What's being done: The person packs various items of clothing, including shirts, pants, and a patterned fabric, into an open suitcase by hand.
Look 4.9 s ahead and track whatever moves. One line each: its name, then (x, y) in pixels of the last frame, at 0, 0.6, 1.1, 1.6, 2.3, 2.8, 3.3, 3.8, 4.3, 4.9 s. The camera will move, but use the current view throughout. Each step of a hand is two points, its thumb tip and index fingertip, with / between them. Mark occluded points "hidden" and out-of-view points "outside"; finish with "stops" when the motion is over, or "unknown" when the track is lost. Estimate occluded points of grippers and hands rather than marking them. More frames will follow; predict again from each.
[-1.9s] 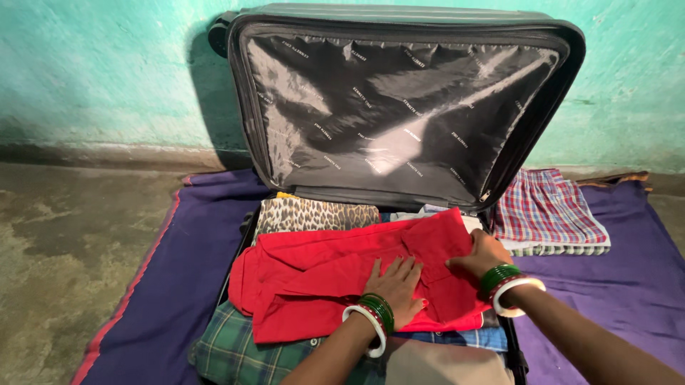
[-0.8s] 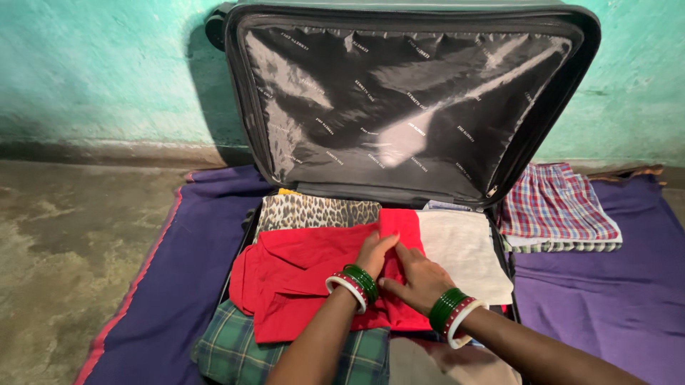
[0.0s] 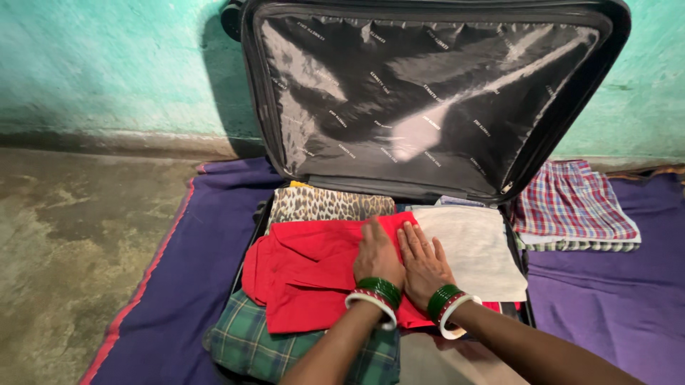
red button-up shirt: (340, 272) (349, 269) (352, 264) (392, 227) (366, 229) (360, 229) (352, 227) (356, 232) (353, 233) (375, 204)
left hand: (391, 257)/(367, 222) (389, 274)/(383, 237) (390, 271)/(384, 232) (404, 269)/(402, 231) (396, 267)/(395, 247) (382, 246)/(369, 217) (377, 260)/(357, 220) (350, 246)/(336, 222) (305, 239)/(285, 223) (361, 241)/(354, 242)
right hand: (406, 270)/(402, 227) (425, 241)/(431, 239) (404, 250)/(415, 243) (450, 214)/(467, 212) (388, 213)/(411, 195) (387, 219)/(384, 211) (371, 229)/(374, 198) (396, 215)/(414, 211) (379, 221)/(397, 229) (388, 208)/(400, 174)

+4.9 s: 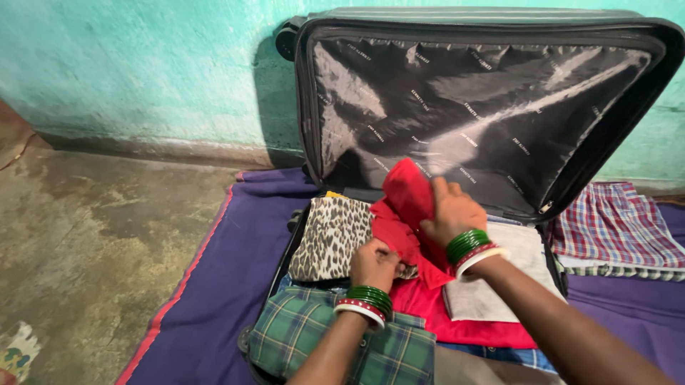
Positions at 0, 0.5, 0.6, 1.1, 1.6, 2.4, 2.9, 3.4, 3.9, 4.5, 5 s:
red button-up shirt: (412, 219) (413, 248) (411, 248) (402, 250) (396, 254) (405, 283) (385, 245) (383, 254) (369, 218) stops
left hand: (396, 255)/(389, 256) (383, 274)/(387, 271) (373, 262)/(374, 257) (383, 267)/(373, 243) (368, 254)/(345, 228) (374, 271)/(374, 264) (353, 235)/(351, 229) (345, 243)/(348, 231) (339, 203)/(324, 194) (367, 230)/(361, 196) (371, 228)/(363, 203)
right hand: (425, 224)/(439, 190) (390, 266)/(388, 229) (387, 288)/(383, 239) (408, 252)/(426, 214) (402, 266)/(417, 222) (432, 285)/(415, 259) (411, 240)/(409, 225) (413, 248)/(406, 239) (395, 214)/(399, 190) (371, 237)/(379, 201) (376, 230)/(379, 206)

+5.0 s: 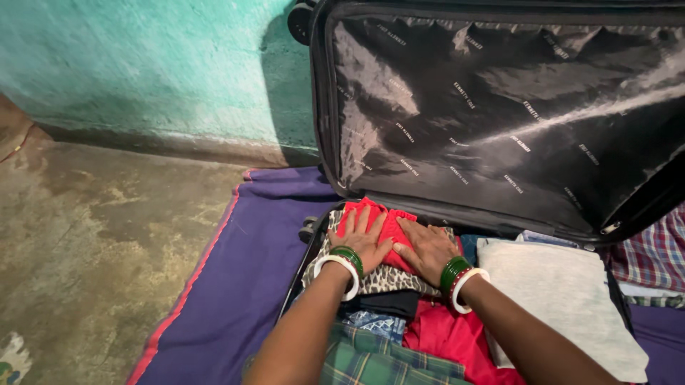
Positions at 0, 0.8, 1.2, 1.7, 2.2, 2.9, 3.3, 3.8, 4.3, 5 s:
red button-up shirt: (385, 233) (409, 229) (408, 230) (403, 232) (410, 239) (412, 230) (390, 228) stops
red and blue plaid shorts: (655, 251) (655, 251) (655, 251) (655, 251) (655, 251) (655, 251) (655, 251) (655, 251) (671, 243) outside
left hand: (391, 244)/(382, 213) (419, 248)/(412, 209) (421, 258)/(416, 218) (420, 257)/(411, 220) (421, 271)/(406, 220) (443, 271)/(437, 222) (549, 310)/(571, 259) (573, 319)/(583, 284) (573, 317)/(583, 284) (578, 311)/(582, 277)
right hand: (397, 248)/(401, 218) (440, 255)/(429, 223) (422, 244)/(428, 213) (422, 242)/(422, 221) (422, 290)/(435, 239) (484, 288)/(490, 239) (577, 269)/(590, 236) (653, 280)/(664, 263) (624, 269)/(626, 253) outside

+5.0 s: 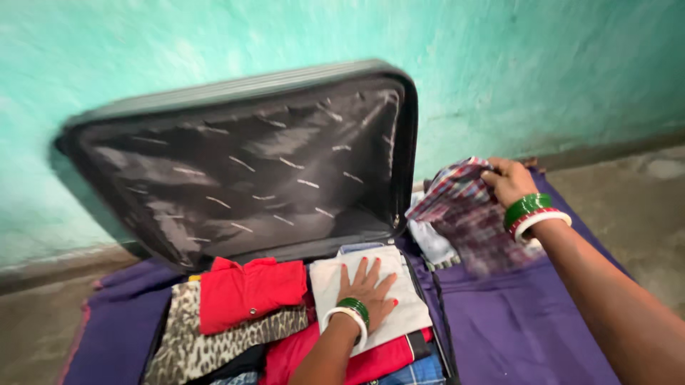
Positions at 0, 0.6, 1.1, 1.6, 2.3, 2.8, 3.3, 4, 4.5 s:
red and blue plaid shorts: (476, 214) (433, 243) (351, 341) (385, 323) (395, 367) (393, 319) (366, 294) (374, 351) (383, 352)
left hand: (396, 298)/(395, 270) (351, 288)/(343, 260) (314, 236)/(307, 240) (322, 238)/(318, 243) (350, 263)/(364, 248) (276, 258)/(281, 230) (212, 235)/(207, 205) (324, 245)/(314, 238) (369, 274)/(363, 248)
right hand: (484, 175)/(481, 171) (470, 153)/(455, 159) (439, 246)/(459, 190) (394, 299)/(413, 219) (389, 326)/(391, 239) (481, 219)/(503, 183) (484, 179)/(494, 176) (365, 270)/(376, 234) (373, 292)/(383, 239)

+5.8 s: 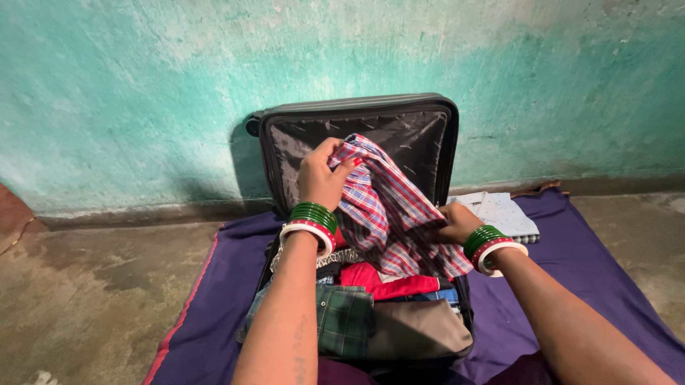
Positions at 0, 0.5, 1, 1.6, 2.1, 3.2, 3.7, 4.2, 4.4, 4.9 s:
red and blue plaid shorts: (391, 209) (376, 209) (395, 212) (391, 177) (406, 229) (399, 245) (343, 234) (314, 206) (306, 217) (308, 267)
left hand: (354, 159)/(347, 148) (317, 155)/(310, 147) (315, 165)/(307, 169) (286, 152)/(279, 143) (406, 180)/(416, 174) (403, 219)/(397, 197) (328, 198)/(327, 189) (291, 184)/(295, 175) (280, 207)/(284, 198) (281, 277)/(274, 274)
right hand: (432, 236)/(431, 226) (455, 234)/(446, 229) (474, 188)/(477, 186) (508, 171)/(506, 163) (421, 193)/(417, 183) (412, 200)/(415, 187) (372, 233)/(371, 196) (373, 200)/(370, 191) (357, 202)/(358, 197) (351, 267)/(356, 261)

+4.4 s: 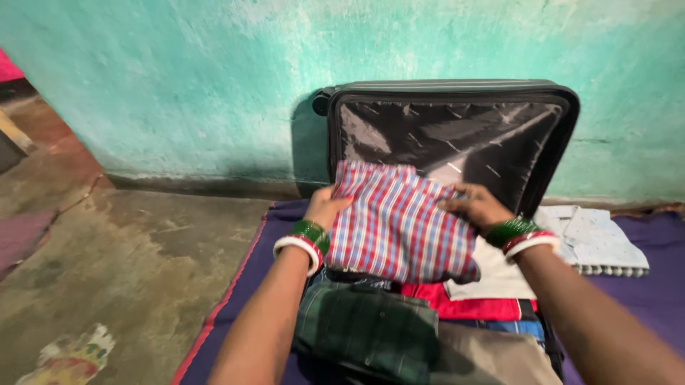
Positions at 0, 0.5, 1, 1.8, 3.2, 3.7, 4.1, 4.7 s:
red and blue plaid shorts: (398, 222) (380, 278) (369, 270) (369, 265) (367, 274) (382, 263) stops
left hand: (349, 199)/(354, 190) (338, 272)/(331, 267) (323, 260)/(325, 258) (366, 287)/(361, 254) (380, 281)/(376, 244) (416, 244)/(421, 215) (534, 257)/(556, 225) (525, 291)/(531, 270)
right hand: (442, 206)/(441, 200) (414, 273)/(419, 267) (400, 273)/(414, 245) (379, 289)/(379, 261) (382, 280)/(386, 249) (470, 240)/(461, 207) (549, 234)/(539, 213) (604, 265)/(596, 269)

